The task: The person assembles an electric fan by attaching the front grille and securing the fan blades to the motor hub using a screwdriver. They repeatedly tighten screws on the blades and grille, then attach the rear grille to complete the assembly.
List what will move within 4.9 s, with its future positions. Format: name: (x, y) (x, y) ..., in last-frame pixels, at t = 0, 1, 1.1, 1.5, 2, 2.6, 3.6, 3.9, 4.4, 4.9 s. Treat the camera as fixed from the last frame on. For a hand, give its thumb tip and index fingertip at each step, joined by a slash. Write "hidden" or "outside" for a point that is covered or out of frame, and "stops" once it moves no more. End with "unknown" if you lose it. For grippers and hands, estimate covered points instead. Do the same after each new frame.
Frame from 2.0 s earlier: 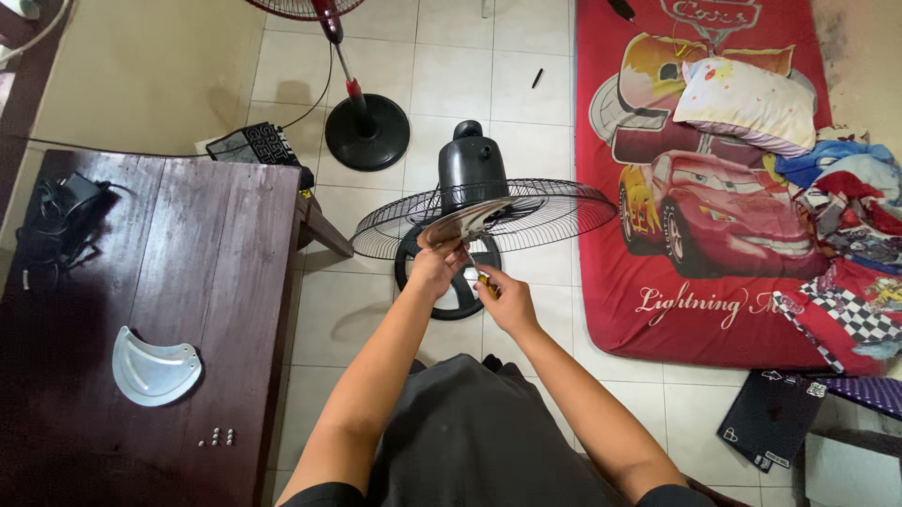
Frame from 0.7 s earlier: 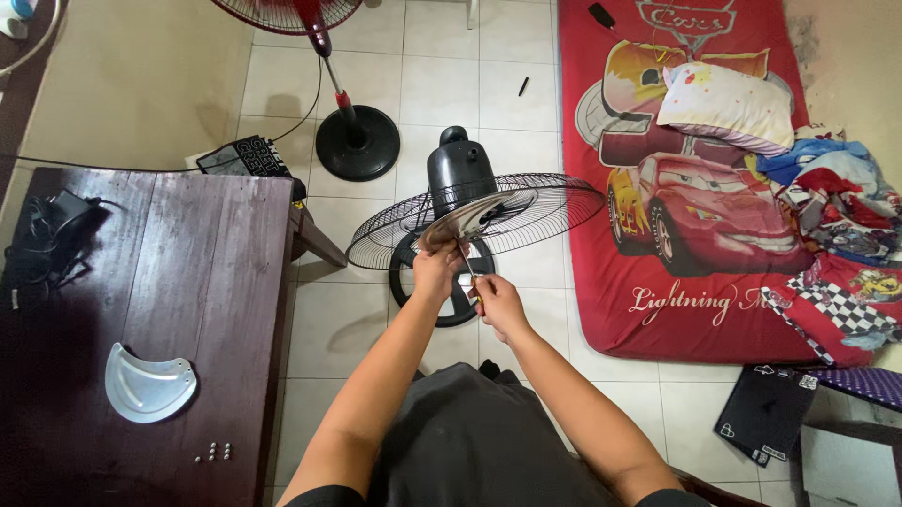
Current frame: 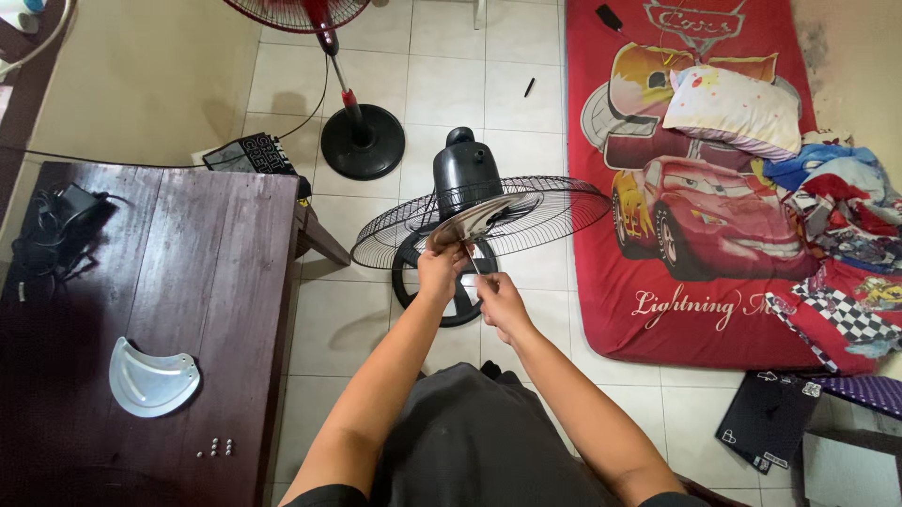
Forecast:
yellow-handled screwdriver: (478, 276) (484, 277) (485, 279) (486, 276) (485, 276) (493, 271) (493, 271) (499, 269) (494, 274) (488, 273)
metal fan blade assembly: (469, 224) (475, 221) (476, 220) (482, 221) (490, 221) (500, 219) (493, 219) stops
right hand: (480, 281)/(482, 284) (484, 279)/(481, 285) (488, 278)/(477, 286) (480, 285)/(489, 283) (492, 277)/(479, 286) (502, 268)/(488, 280) (488, 281)/(495, 264) (495, 268)/(495, 266) (486, 277)/(493, 277) (480, 282)/(486, 280)

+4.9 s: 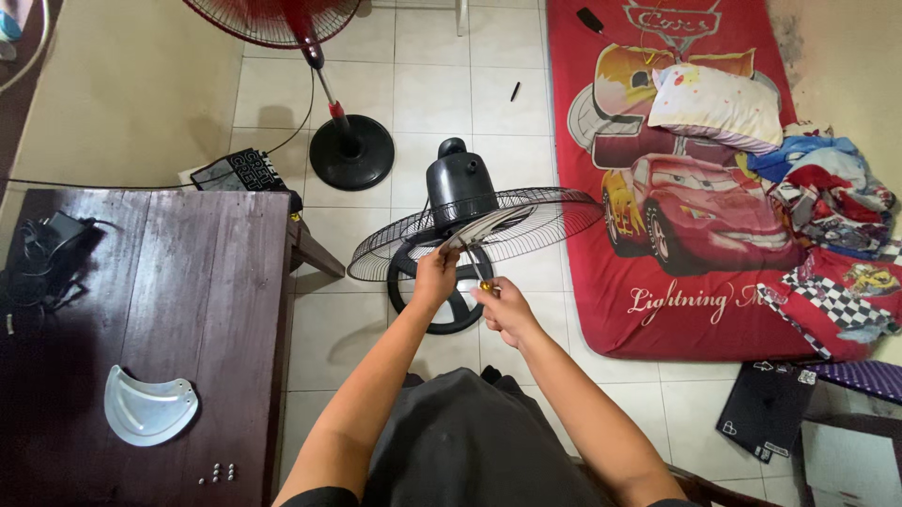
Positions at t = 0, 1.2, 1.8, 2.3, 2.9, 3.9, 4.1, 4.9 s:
yellow-handled screwdriver: (483, 282) (485, 281) (486, 280) (488, 281) (482, 276) (486, 279) (491, 280) (382, 336)
metal fan blade assembly: (482, 227) (483, 226) (482, 226) (484, 225) (484, 231) (480, 236) (476, 240) (468, 261)
black pedestal fan with wire grille: (465, 207) (466, 206) (465, 205) (467, 207) (470, 209) (469, 210) (473, 213) (460, 234)
left hand: (456, 251)/(461, 244) (456, 251)/(461, 242) (456, 250)/(460, 245) (462, 248)/(464, 241) (460, 254)/(464, 246) (460, 258)/(464, 251) (462, 264)/(465, 259) (371, 360)/(366, 353)
right hand: (477, 291)/(483, 288) (480, 290)/(487, 288) (482, 287)/(489, 285) (481, 286)/(490, 265) (482, 278)/(478, 270) (483, 278)/(478, 276) (489, 283)/(481, 276) (389, 350)/(373, 331)

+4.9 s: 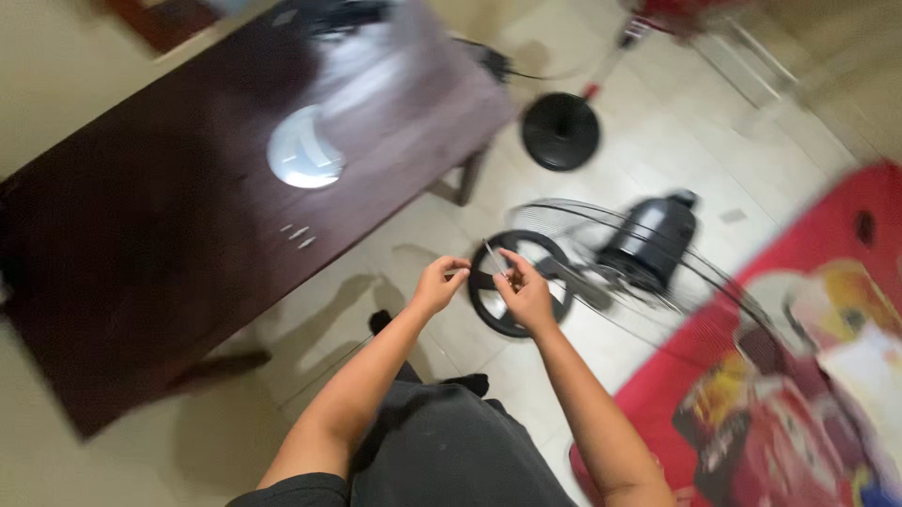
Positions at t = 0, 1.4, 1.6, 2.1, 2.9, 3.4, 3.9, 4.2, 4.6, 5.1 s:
yellow-handled screwdriver: (503, 266) (295, 193) (323, 199) (501, 278) (620, 337) (632, 350) (598, 331) (588, 318) (584, 317) (558, 363)
metal fan blade assembly: (606, 284) (606, 284) (606, 284) (606, 284) (606, 284) (555, 272) (559, 266) (555, 268) (557, 271) (537, 273)
black pedestal fan with wire grille: (638, 259) (638, 259) (638, 259) (638, 259) (638, 259) (638, 259) (611, 270) (608, 272) (610, 278) (612, 279)
small silver screw: hidden (240, 194) (264, 192) (438, 273) hidden hidden hidden hidden hidden hidden
left hand: (465, 273)/(466, 265) (237, 205)/(234, 194) (260, 198)/(259, 192) (429, 277)/(433, 275) (549, 330)/(549, 335) (553, 284)/(556, 279) (563, 284)/(568, 280) (559, 286)/(562, 283) (563, 293)/(567, 294) (530, 295)/(537, 290)
right hand: (497, 279)/(501, 256) (289, 197)/(298, 194) (308, 201)/(318, 201) (490, 272)/(498, 268) (608, 326)/(611, 321) (627, 335)/(633, 328) (581, 312)/(585, 308) (580, 304)/(584, 302) (580, 303)/(585, 300) (556, 347)/(558, 344)

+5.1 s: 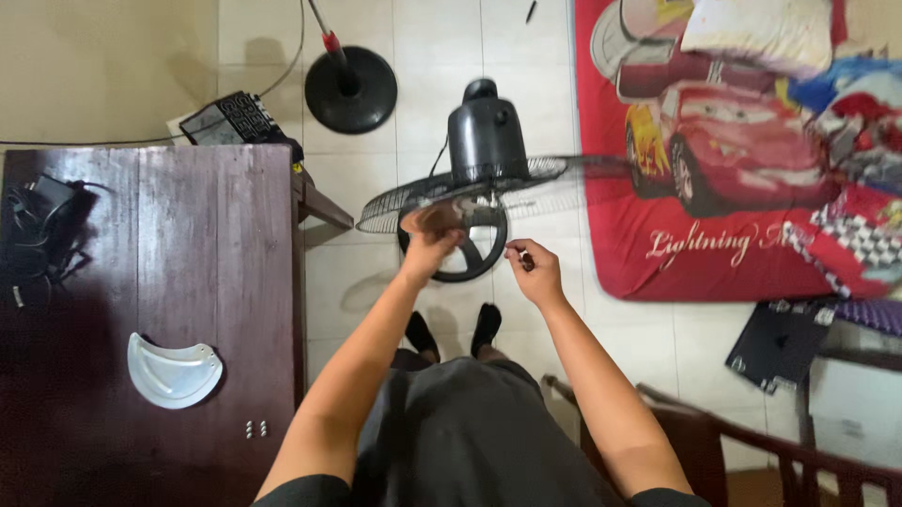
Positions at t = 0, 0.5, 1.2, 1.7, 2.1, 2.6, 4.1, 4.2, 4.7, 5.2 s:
yellow-handled screwdriver: (524, 259) (503, 310) (439, 297) (413, 306) (420, 306) (465, 275) (574, 203) (584, 200) (556, 204) (555, 199)
metal fan blade assembly: (440, 215) (449, 220) (449, 220) (449, 220) (449, 220) (449, 220) (486, 223) (492, 221) (497, 198) (493, 199)
black pedestal fan with wire grille: (489, 159) (514, 156) (514, 156) (514, 156) (514, 156) (514, 156) (538, 163) (540, 164) (538, 154) (540, 155)
small silver screw: hidden hidden hidden (376, 325) (402, 309) (449, 281) hidden hidden hidden hidden
left hand: (455, 235)/(455, 224) (423, 261)/(415, 237) (407, 343)/(400, 332) (380, 333)/(376, 331) (374, 319)/(374, 321) (449, 283)/(452, 285) (518, 231)/(515, 228) (515, 225)/(511, 221) (509, 205)/(507, 201) (515, 203)/(512, 197)
right hand: (510, 251)/(509, 247) (492, 306)/(488, 302) (436, 300)/(437, 298) (415, 307)/(417, 307) (423, 310)/(420, 308) (455, 284)/(454, 278) (560, 204)/(561, 196) (563, 206)/(565, 200) (544, 209)/(540, 200) (534, 201)/(534, 195)

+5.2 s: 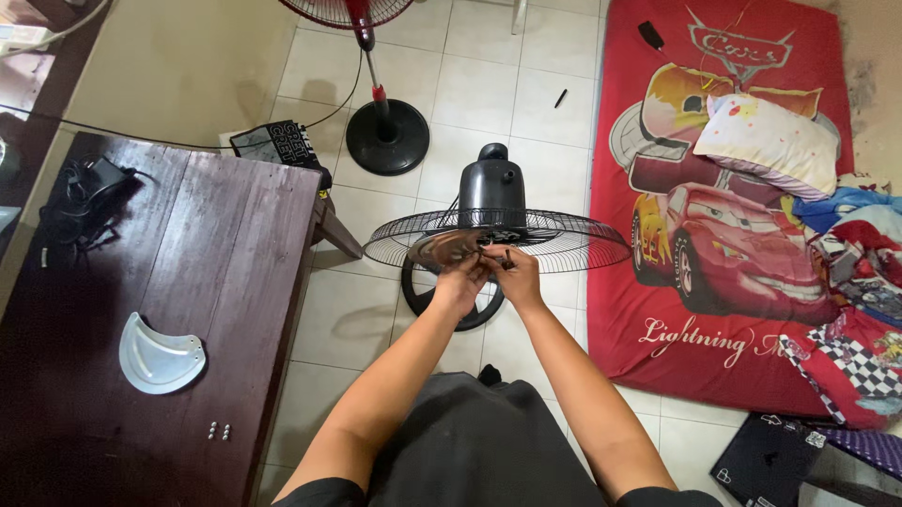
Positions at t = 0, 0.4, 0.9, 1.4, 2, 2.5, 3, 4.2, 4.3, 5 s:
yellow-handled screwdriver: (506, 259) (501, 260) (500, 255) (492, 289) (490, 294) (487, 294) (486, 293) (484, 287) (485, 287) (504, 291)
metal fan blade assembly: (447, 249) (450, 250) (449, 249) (447, 246) (450, 244) (454, 242) (453, 240) (449, 237) (449, 237) (480, 234)
right hand: (485, 257)/(486, 252) (486, 259)/(486, 250) (483, 257)/(490, 250) (488, 305)/(496, 280) (484, 302)/(487, 282) (482, 303)/(485, 282) (481, 301)/(485, 281) (479, 298)/(482, 278) (481, 297)/(483, 277) (496, 300)/(504, 276)

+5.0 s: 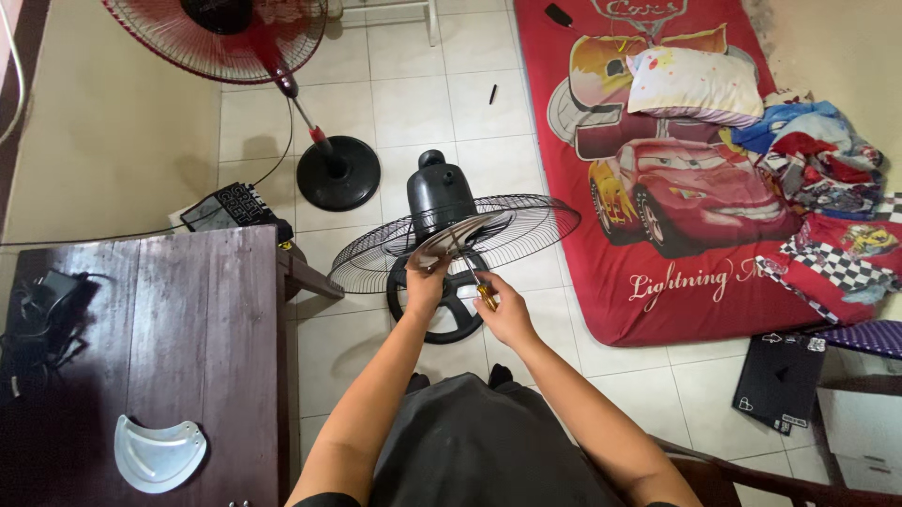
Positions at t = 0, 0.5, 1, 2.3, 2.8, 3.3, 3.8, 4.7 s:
yellow-handled screwdriver: (482, 290) (477, 286) (473, 288) (469, 292) (470, 291) (468, 289) (486, 287) (502, 278)
metal fan blade assembly: (448, 241) (439, 244) (439, 243) (426, 248) (422, 249) (426, 246) (462, 243) (476, 236)
left hand: (451, 257)/(444, 247) (450, 254)/(450, 245) (451, 253)/(452, 245) (444, 255)/(449, 250) (442, 258)/(445, 252) (439, 259)/(442, 253) (454, 260)/(448, 255) (464, 254)/(466, 245)
right hand: (477, 301)/(478, 275) (475, 293)/(474, 290) (466, 299)/(473, 295) (464, 295)/(468, 299) (464, 295)/(471, 298) (463, 299)/(473, 291) (495, 286)/(486, 290) (509, 279)/(503, 280)

